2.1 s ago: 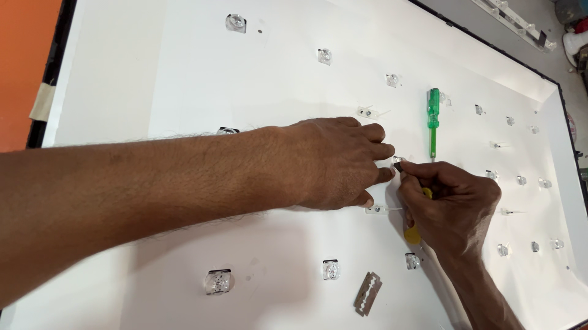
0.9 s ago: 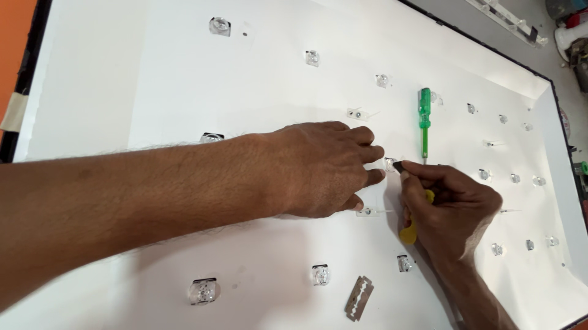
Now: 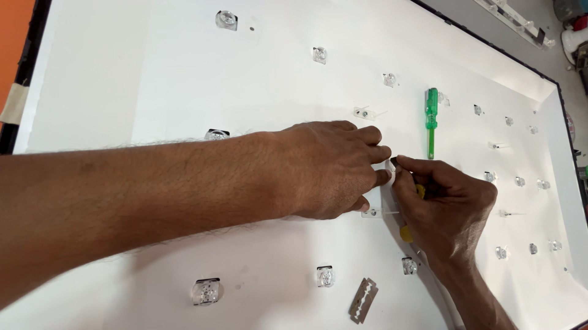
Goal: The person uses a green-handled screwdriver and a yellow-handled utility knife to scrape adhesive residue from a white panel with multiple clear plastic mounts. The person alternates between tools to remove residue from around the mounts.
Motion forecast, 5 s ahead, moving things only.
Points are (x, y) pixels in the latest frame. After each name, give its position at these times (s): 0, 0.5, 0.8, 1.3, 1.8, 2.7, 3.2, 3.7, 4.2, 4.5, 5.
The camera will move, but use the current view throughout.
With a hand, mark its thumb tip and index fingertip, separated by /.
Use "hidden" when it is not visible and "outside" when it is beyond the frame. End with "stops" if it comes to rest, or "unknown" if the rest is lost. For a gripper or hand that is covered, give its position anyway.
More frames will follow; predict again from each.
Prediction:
yellow-handled utility knife: (409, 196) (409, 194) (408, 195) (409, 196) (407, 196) (409, 197) (436, 183) (421, 197) stops
left hand: (363, 214)/(376, 179) (361, 212)/(370, 180) (360, 213)/(371, 180) (361, 214)/(378, 178) (360, 213)/(373, 177) (360, 211)/(371, 176) (356, 215)/(375, 178) (359, 214)/(376, 179) (353, 216)/(377, 180) stops
right hand: (404, 173)/(405, 159) (404, 171)/(404, 161) (403, 173)/(402, 162) (406, 173)/(405, 163) (403, 173)/(402, 162) (404, 176)/(405, 165) (426, 178)/(435, 158) (401, 186)/(404, 182) (400, 188)/(400, 179) (404, 187)/(400, 180) (405, 190)/(399, 180)

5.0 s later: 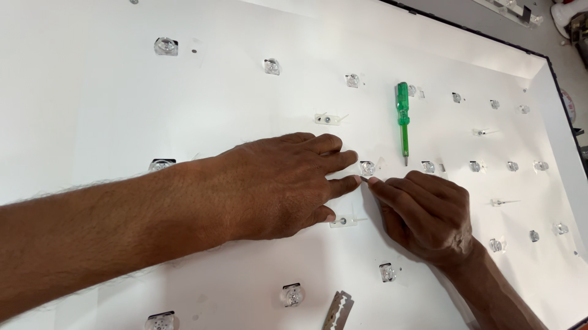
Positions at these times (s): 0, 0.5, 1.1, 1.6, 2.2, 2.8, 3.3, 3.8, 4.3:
yellow-handled utility knife: (398, 195) (405, 165) hidden hidden hidden (399, 126) (398, 130) (403, 124) (471, 125)
left hand: (329, 225)/(353, 183) (330, 227)/(355, 185) (327, 230)/(353, 188) (328, 229)/(355, 186) (328, 229)/(353, 186) (329, 161)/(325, 124) (334, 147)/(333, 114) (332, 149)/(325, 110) (318, 152)/(340, 105)
right hand: (386, 190)/(376, 181) (385, 157)/(381, 155) (373, 158)/(366, 162) (379, 168)/(365, 171) (386, 163)/(364, 163) (377, 109)/(376, 102) (374, 132)/(370, 119) (394, 118)/(390, 114) (445, 114)/(441, 110)

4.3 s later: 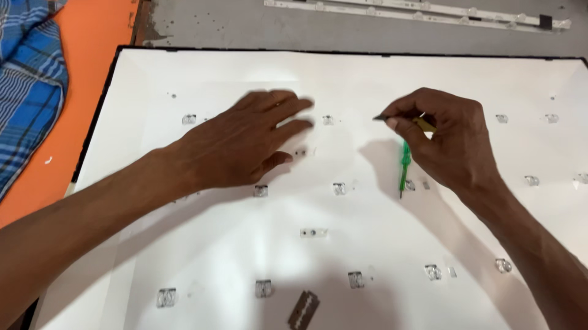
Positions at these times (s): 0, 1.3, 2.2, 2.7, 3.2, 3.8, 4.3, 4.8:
yellow-handled utility knife: (421, 124) (358, 207) (348, 214) (342, 212) (341, 212) (360, 194) (381, 234) (371, 251)
left hand: (293, 168)/(304, 133) (307, 202)/(314, 191) (305, 204)/(306, 194) (305, 204)/(308, 194) (304, 204)/(313, 191) (307, 200)/(311, 188) (307, 213)/(315, 205) (294, 261)/(311, 255)
right hand: (395, 121)/(390, 118) (341, 191)/(338, 187) (335, 193)/(333, 195) (329, 194)/(329, 194) (330, 191)/(328, 194) (336, 189)/(335, 185) (354, 241)/(350, 236) (349, 253)/(351, 246)

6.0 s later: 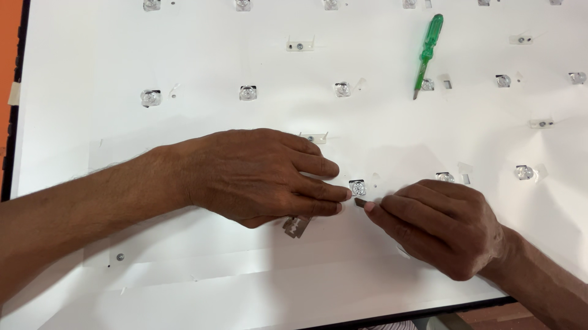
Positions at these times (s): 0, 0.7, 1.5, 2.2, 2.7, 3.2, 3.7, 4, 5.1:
left hand: (301, 208)/(335, 209) (301, 208)/(335, 209) (303, 210)/(337, 207) (304, 210)/(333, 208) (309, 212)/(335, 207) (312, 221)/(334, 209) stops
right hand: (373, 216)/(376, 207) (376, 221)/(372, 209) (379, 222)/(375, 209) (376, 221)/(378, 210) (385, 217)/(381, 204) (373, 224)/(373, 210) (375, 222)/(378, 211) (376, 225)/(377, 209) (387, 207)/(380, 205)

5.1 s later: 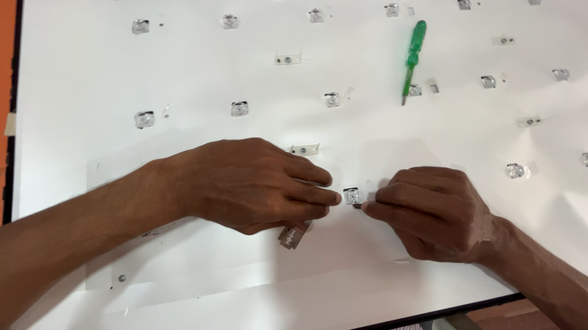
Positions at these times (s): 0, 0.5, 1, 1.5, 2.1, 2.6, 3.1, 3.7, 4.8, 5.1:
yellow-handled utility knife: (400, 211) (409, 179) hidden hidden (504, 92) (490, 177) (478, 184) (486, 184) (473, 200) (471, 202)
left hand: (306, 221)/(322, 208) (301, 224)/(303, 209) (298, 228)/(299, 209) (297, 228)/(305, 208) (295, 215)/(321, 197) (386, 240)/(428, 193) (385, 227)/(422, 189) (380, 233)/(411, 187) (381, 227)/(407, 186) (382, 228)/(407, 186)
right hand: (379, 206)/(371, 203) (376, 188)/(366, 188) (355, 188)/(344, 195) (347, 185)/(331, 193) (469, 93)/(461, 85) (457, 172)/(454, 165) (447, 175)/(443, 167) (450, 173)/(450, 165) (442, 198)/(444, 196) (444, 207)/(438, 193)

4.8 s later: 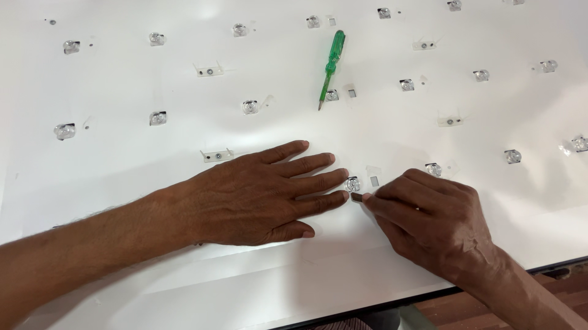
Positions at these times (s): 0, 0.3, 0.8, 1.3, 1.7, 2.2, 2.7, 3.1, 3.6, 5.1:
yellow-handled utility knife: (397, 207) (397, 208) (397, 209) (402, 205) (405, 202) (411, 196) (400, 207) (399, 209) (397, 209) (402, 213)
right hand: (372, 206)/(371, 204) (376, 214)/(367, 202) (373, 209)/(370, 203) (373, 203)/(376, 204) (376, 202)/(380, 203) (386, 188)/(384, 176) (380, 190)/(372, 177) (378, 192)/(371, 184) (377, 188)/(369, 183) (379, 189)/(371, 188)

